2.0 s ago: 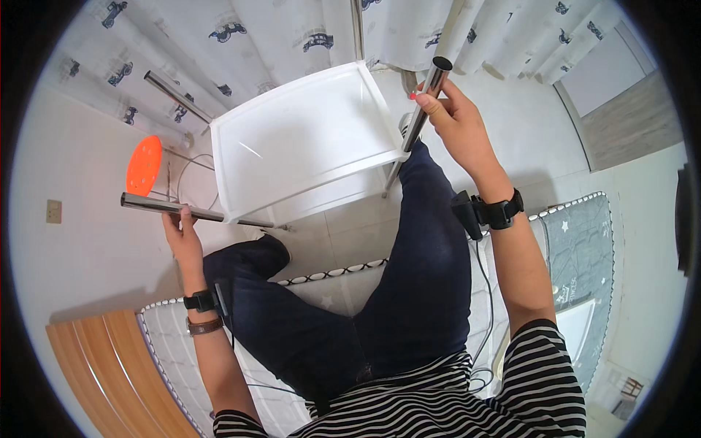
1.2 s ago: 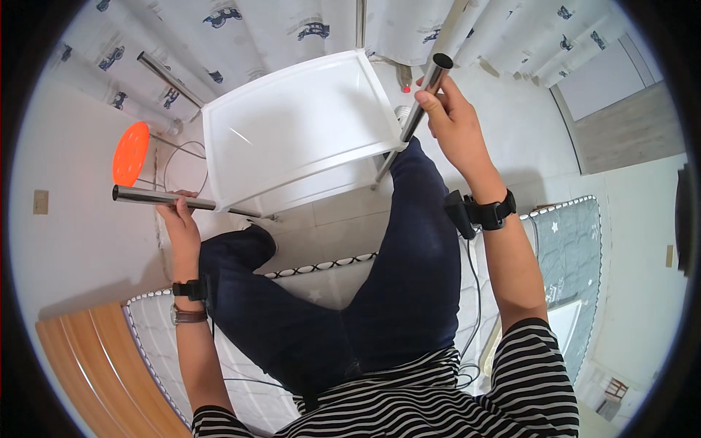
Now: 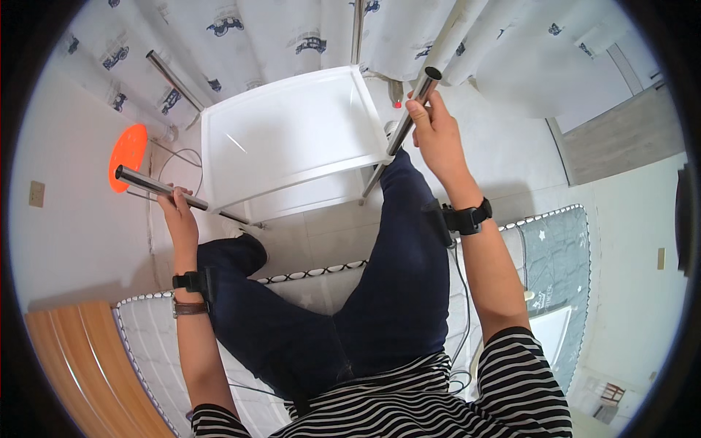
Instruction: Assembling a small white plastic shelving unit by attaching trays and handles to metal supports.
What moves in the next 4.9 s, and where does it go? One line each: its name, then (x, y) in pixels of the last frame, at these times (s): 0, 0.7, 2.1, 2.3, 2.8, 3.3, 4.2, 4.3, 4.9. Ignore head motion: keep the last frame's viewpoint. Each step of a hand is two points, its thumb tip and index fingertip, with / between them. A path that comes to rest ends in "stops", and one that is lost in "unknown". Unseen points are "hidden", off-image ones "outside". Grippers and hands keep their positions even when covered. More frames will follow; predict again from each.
white shelving unit with metal poles: (291, 136) (289, 136) (278, 136) (275, 139) (269, 138) (276, 136) (276, 139) (277, 140) (282, 144)
left hand: (178, 191)/(175, 187) (210, 202)/(203, 195) (202, 200)/(195, 195) (208, 205)/(205, 206) (203, 206)/(190, 203) (209, 208)/(202, 207) (272, 282)/(265, 282) (273, 322)/(269, 321) (285, 318)/(279, 315)
right hand: (411, 103)/(416, 105) (371, 170)/(379, 155) (368, 171)/(373, 157) (369, 180)/(377, 165) (378, 174)/(384, 162) (370, 175)/(373, 161) (367, 170)/(368, 164) (371, 169)/(372, 165) (373, 167)/(372, 165)

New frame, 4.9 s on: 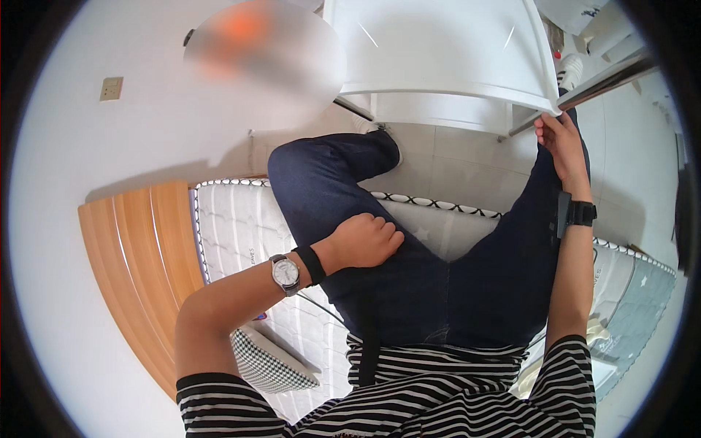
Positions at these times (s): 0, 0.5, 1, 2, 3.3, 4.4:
white shelving unit with metal poles: (444, 46) (435, 49) (434, 51) (434, 58) stops

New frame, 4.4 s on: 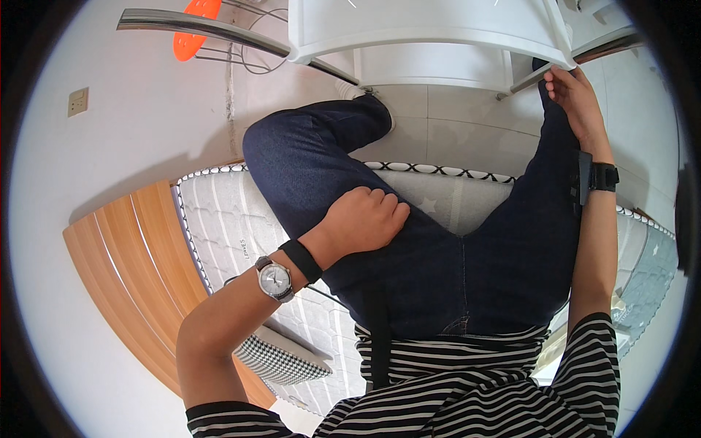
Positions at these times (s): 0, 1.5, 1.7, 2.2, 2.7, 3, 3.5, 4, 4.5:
white shelving unit with metal poles: (424, 13) (423, 16) (423, 16) (426, 15) outside outside outside outside outside
left hand: (398, 217)/(391, 215) (398, 217)/(391, 213) (398, 217)/(391, 212) (400, 216)/(391, 212) (400, 218)/(387, 215) (404, 261)/(401, 257) unknown
right hand: (555, 67)/(551, 66) (556, 67)/(551, 66) (555, 67)/(551, 65) (557, 67)/(553, 65) (551, 70)/(549, 67) (547, 68)/(544, 63) (545, 69)/(543, 60) (542, 68)/(541, 58) (538, 63)/(539, 54)

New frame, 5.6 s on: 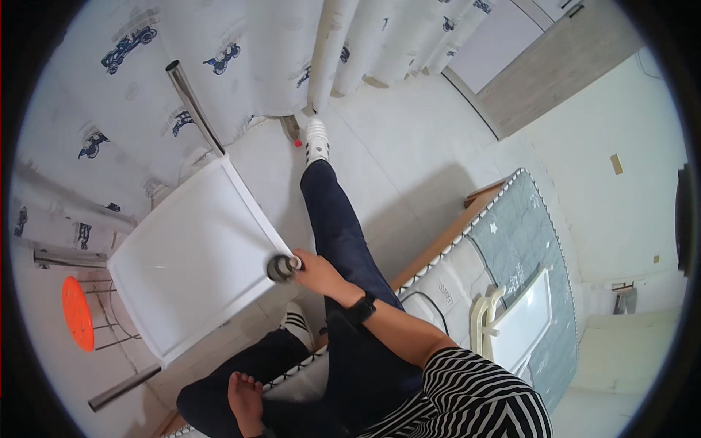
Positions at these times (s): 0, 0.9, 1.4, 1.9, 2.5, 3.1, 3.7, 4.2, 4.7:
white shelving unit with metal poles: (197, 263) (190, 229) (198, 222) (199, 219) (199, 222) (197, 223) (101, 399) stops
white plastic tray: (521, 324) (521, 324) (521, 324) (525, 329) (534, 324) (569, 282) (221, 144) (87, 402) hidden
left hand: (232, 376)/(236, 376) (158, 318)/(162, 314) (175, 311)/(159, 294) (173, 304)/(152, 292) (171, 313)/(153, 301) (164, 315)/(162, 307) (114, 395)/(98, 371) unknown
right hand: (292, 270)/(291, 259) (295, 240)/(298, 225) (409, 230)/(406, 225) (493, 342)/(489, 341) (515, 323)/(507, 318) (546, 283)/(543, 278) (481, 250)/(459, 240) (429, 240)/(395, 239) outside

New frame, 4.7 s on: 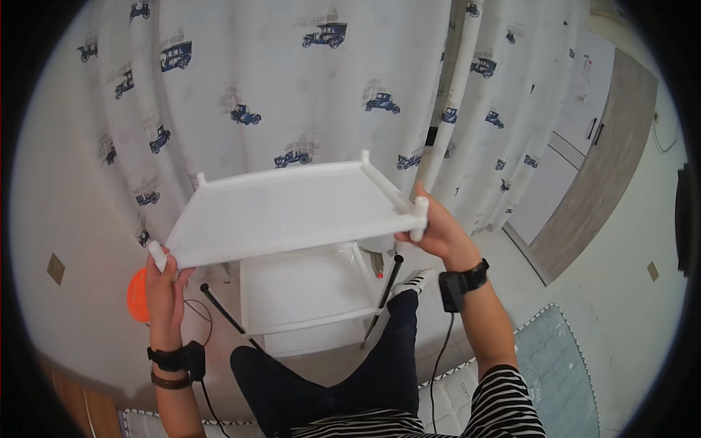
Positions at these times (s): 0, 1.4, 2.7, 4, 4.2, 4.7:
white shelving unit with metal poles: (307, 290) (307, 290) (322, 285) stops
white plastic tray: (290, 211) (288, 202) (306, 225) stops
left hand: (168, 255)/(168, 248) (187, 213)/(192, 216) (208, 283)/(201, 273) (200, 285)/(193, 280) (192, 289)/(197, 282) (191, 288)/(197, 284)
right hand: (419, 182)/(394, 200) (412, 163)/(399, 178) (386, 257)/(391, 246) (389, 258)/(394, 252) stops

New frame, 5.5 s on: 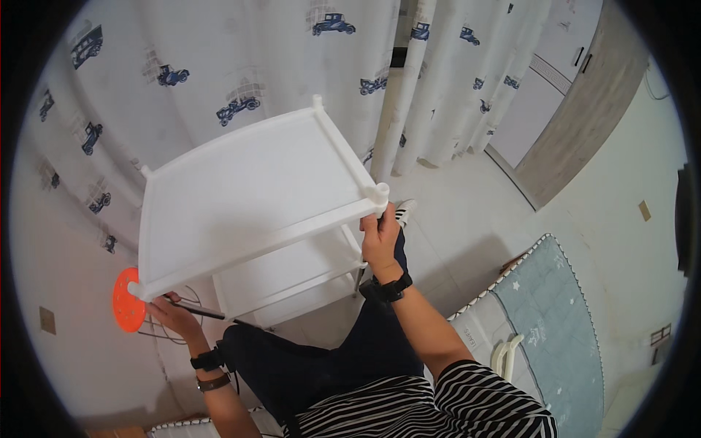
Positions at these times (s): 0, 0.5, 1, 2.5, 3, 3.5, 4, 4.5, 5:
white shelving unit with metal poles: (287, 274) (268, 273) (280, 276) (265, 289) (256, 284) (268, 281) (280, 277) (283, 274) (288, 268)
white plastic tray: (252, 195) (237, 196) (243, 198) (244, 212) (237, 208) (237, 203) (250, 197) (248, 191) (255, 186)
left hand: (151, 296)/(154, 285) (156, 295)/(160, 288) (161, 294)/(160, 285) (177, 310)/(169, 301) (178, 301)/(173, 297) (162, 305)/(162, 299) (191, 294)/(196, 301) (210, 295)/(215, 306) (229, 309)/(227, 308)
right hand: (367, 211)/(372, 203) (376, 203)/(377, 196) (377, 207)/(377, 202) (409, 208)/(411, 198) (397, 205)/(394, 198) (375, 219)/(385, 205) (368, 218)/(372, 223) (358, 227)/(363, 236) (354, 264)/(363, 252)

